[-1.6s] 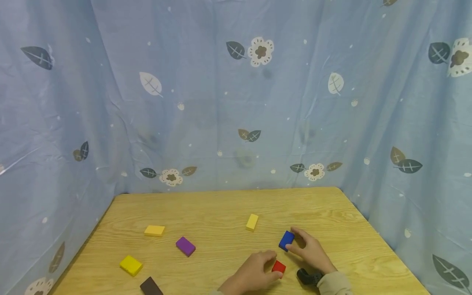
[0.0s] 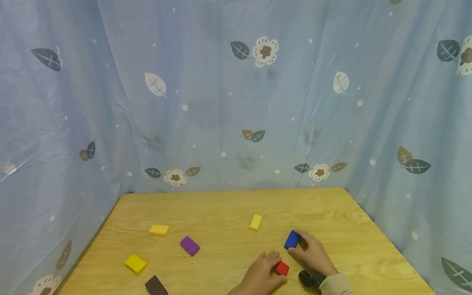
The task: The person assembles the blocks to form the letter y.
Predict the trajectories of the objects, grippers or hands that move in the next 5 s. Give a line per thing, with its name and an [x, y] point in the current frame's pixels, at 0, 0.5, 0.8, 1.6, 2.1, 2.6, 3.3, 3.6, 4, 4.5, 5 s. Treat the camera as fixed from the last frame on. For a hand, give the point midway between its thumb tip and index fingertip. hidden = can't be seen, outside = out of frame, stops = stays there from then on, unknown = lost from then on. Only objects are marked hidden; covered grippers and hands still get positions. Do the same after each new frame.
red block: [282, 269] [278, 263] [274, 264] [254, 261] [247, 258] [244, 256] [245, 253] stops
blue block: [292, 240] [293, 240] [293, 241] [265, 239] [256, 237] [254, 236] [252, 235] stops
left hand: [287, 271] [283, 266] [280, 265] [258, 263] [251, 259] [248, 257] [248, 253] stops
right hand: [292, 240] [293, 241] [293, 241] [266, 240] [256, 237] [254, 236] stops

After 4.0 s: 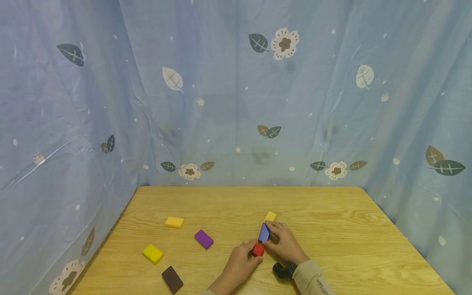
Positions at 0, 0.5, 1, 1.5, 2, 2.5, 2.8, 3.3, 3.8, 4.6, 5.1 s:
left hand: [262, 250] [262, 249] [262, 249] [262, 248] [262, 246] [262, 242] [261, 242] [249, 238] [214, 229] [207, 234] [205, 239]

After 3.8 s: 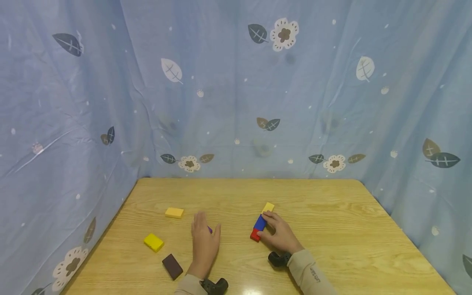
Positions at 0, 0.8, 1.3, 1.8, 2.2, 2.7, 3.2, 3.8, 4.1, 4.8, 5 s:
purple block: [209, 229] [204, 228] [203, 228] [203, 228] [201, 227] [204, 225] [213, 226] [221, 225] [230, 225] [239, 225] [239, 227]
left hand: [213, 220] [206, 225] [205, 229] [204, 229] [201, 228] [203, 226] [213, 226] [222, 225] [231, 225] [240, 227] [240, 226]

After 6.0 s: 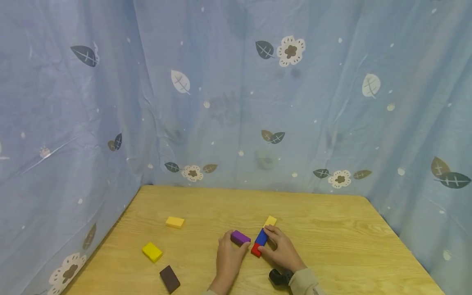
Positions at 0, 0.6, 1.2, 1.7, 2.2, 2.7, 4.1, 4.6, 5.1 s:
left hand: [241, 238] [244, 239] [248, 240] [247, 240] [246, 242] [246, 243] [187, 222] [174, 220] [175, 225]

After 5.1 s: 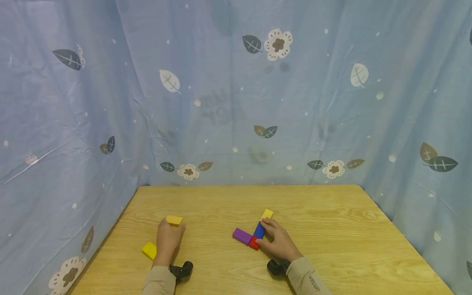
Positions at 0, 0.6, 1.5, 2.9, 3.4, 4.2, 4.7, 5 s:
orange-yellow block: [174, 220] [174, 220] [173, 220] [187, 212] [204, 215] [219, 226] [222, 227] [223, 228]
left hand: [173, 223] [171, 224] [170, 224] [184, 215] [204, 217] [219, 229] [222, 230] [223, 230]

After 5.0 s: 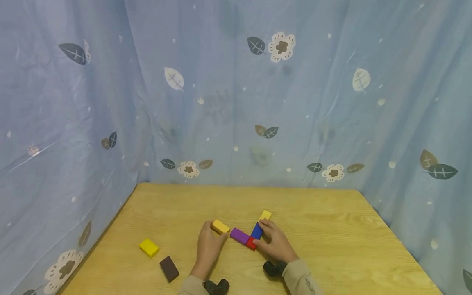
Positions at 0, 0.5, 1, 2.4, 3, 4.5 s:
left hand: [221, 229] [223, 229] [223, 228] [224, 231] [223, 231] [178, 250]

